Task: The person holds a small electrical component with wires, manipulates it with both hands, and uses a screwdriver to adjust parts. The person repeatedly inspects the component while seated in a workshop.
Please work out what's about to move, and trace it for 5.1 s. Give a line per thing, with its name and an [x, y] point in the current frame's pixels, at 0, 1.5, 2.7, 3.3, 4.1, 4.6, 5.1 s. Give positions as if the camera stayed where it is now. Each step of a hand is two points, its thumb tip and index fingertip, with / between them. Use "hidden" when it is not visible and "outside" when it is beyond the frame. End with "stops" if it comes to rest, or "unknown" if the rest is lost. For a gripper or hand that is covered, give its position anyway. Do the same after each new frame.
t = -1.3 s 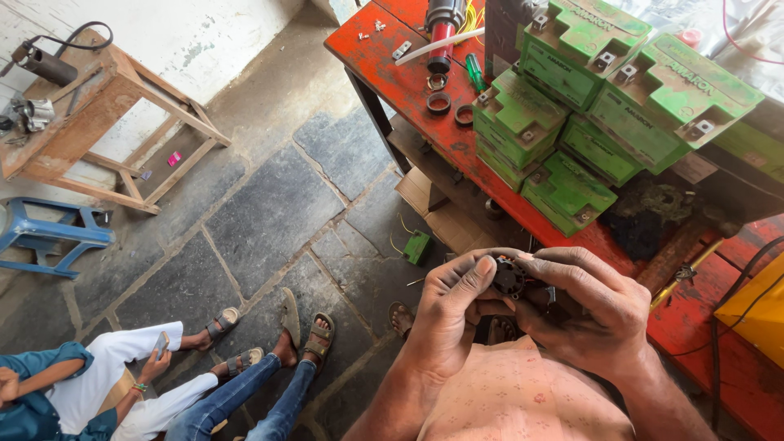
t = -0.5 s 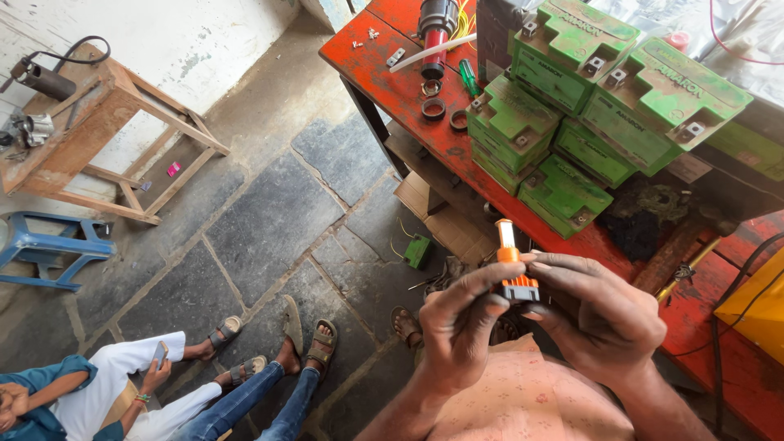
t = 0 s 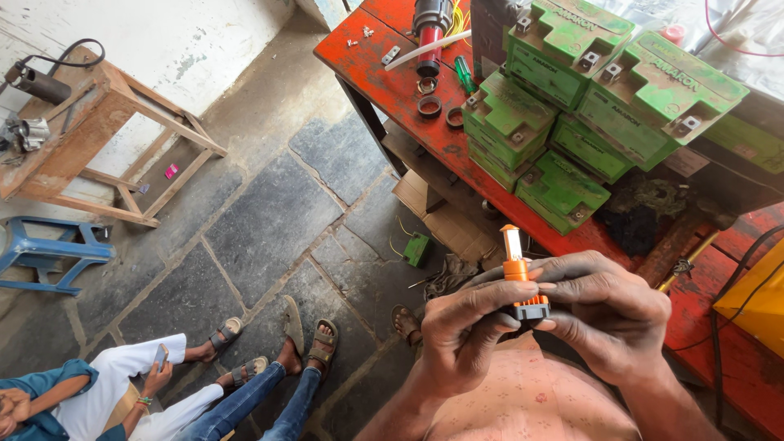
orange LED bulb with black fan base and wired module: [521, 282] [508, 272] [516, 278] [514, 276] [538, 278] [563, 273] [522, 273]
left hand: [514, 316]/[524, 285] [490, 257]/[518, 252] [503, 277]/[530, 265] [495, 271]/[519, 262] [522, 276]/[541, 261] [554, 270]/[573, 260] [513, 275]/[527, 261]
right hand: [539, 321]/[544, 287] [512, 292]/[534, 253] [520, 300]/[541, 264] [509, 302]/[539, 256] outside outside [759, 341]/[777, 329]

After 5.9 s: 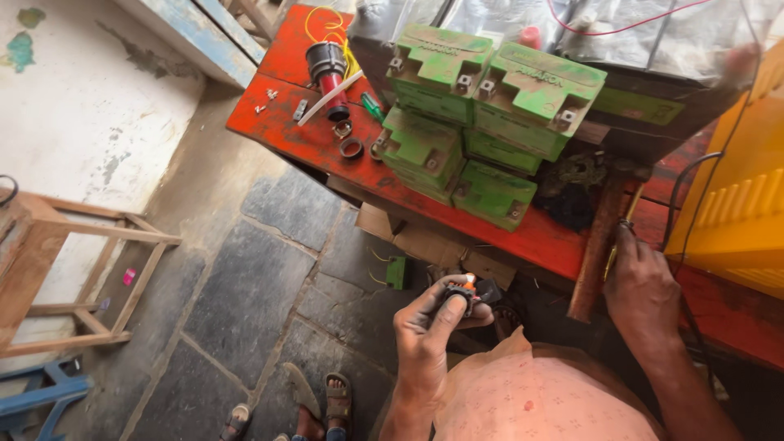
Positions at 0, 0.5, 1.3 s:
right hand: [623, 267]/[626, 227] [614, 235]/[617, 219] [616, 222]/[620, 200]

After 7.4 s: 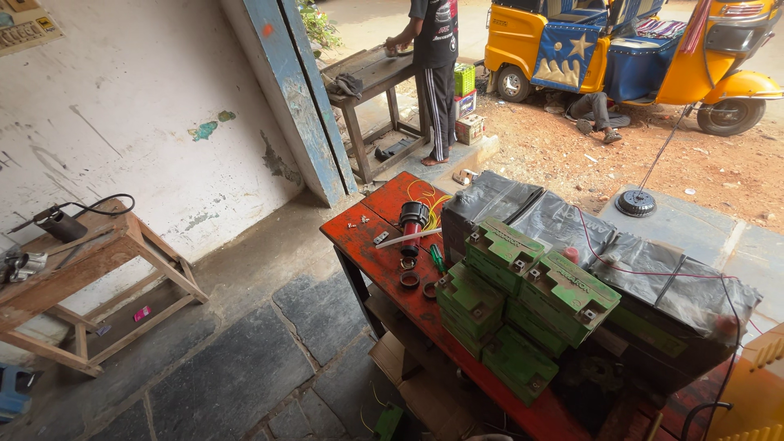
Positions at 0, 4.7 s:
right hand: outside/[510, 432] [504, 433]/[502, 418]

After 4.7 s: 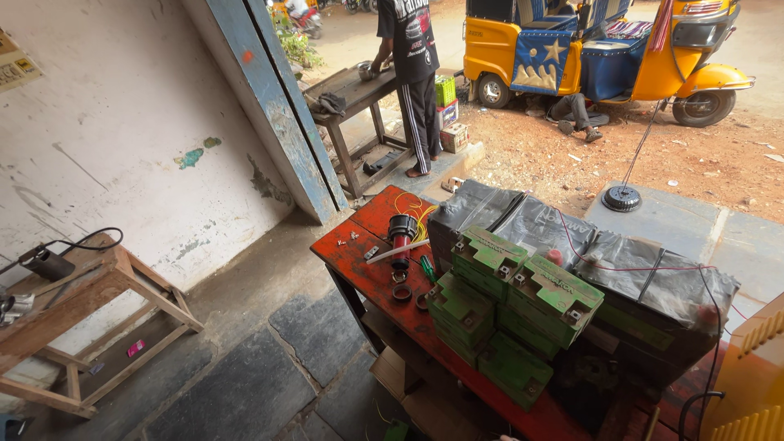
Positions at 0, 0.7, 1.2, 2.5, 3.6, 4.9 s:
orange LED bulb with black fan base and wired module: hidden outside outside [494, 438] outside [484, 435]
right hand: [504, 439]/[501, 424] outside/[563, 431] outside/[572, 438] outside outside/[647, 439] outside/[578, 431]

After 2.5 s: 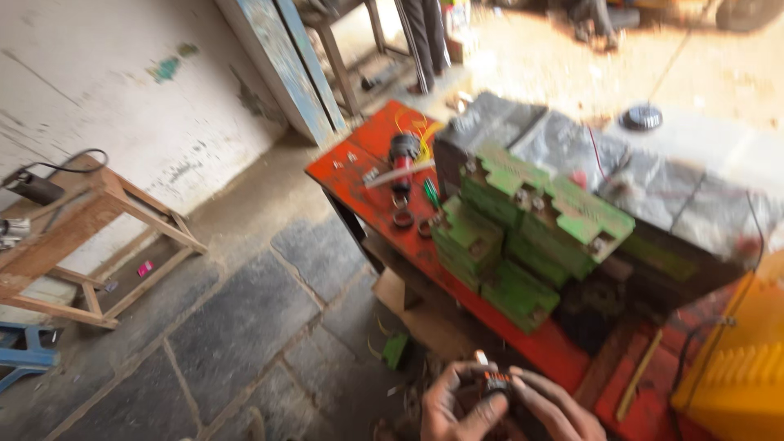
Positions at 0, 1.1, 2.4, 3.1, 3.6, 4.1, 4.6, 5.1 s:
orange LED bulb with black fan base and wired module: [495, 380] [498, 409] [485, 380] [477, 405] [486, 421] [493, 425] [503, 438] [487, 422]
left hand: [497, 399]/[491, 375] [497, 416]/[492, 397] [496, 401]/[486, 372] [497, 438]/[477, 404] outside/[485, 424] outside/[495, 427] outside outside/[489, 420]
right hand: [523, 419]/[519, 388] [639, 426]/[647, 378] [566, 414]/[582, 378] outside/[550, 412] outside/[558, 438] [535, 440]/[555, 428] outside [525, 438]/[526, 437]

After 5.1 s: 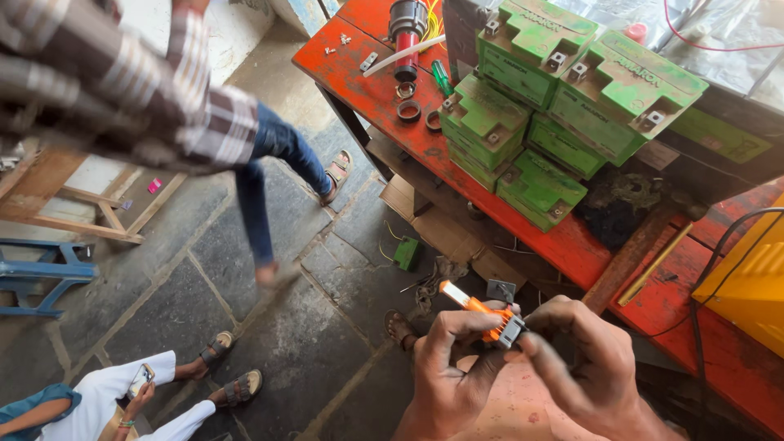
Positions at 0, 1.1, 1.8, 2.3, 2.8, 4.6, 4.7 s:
orange LED bulb with black fan base and wired module: [492, 320] [491, 286] [495, 287] [499, 288] [494, 305] hidden [247, 263]
green-handled screwdriver: [441, 78] [441, 78] [441, 78] [441, 78] [441, 78] [406, 48] [383, 33]
left hand: [516, 350]/[495, 319] [510, 303]/[501, 286] unknown
right hand: [533, 333]/[535, 331] [519, 300]/[527, 302] unknown

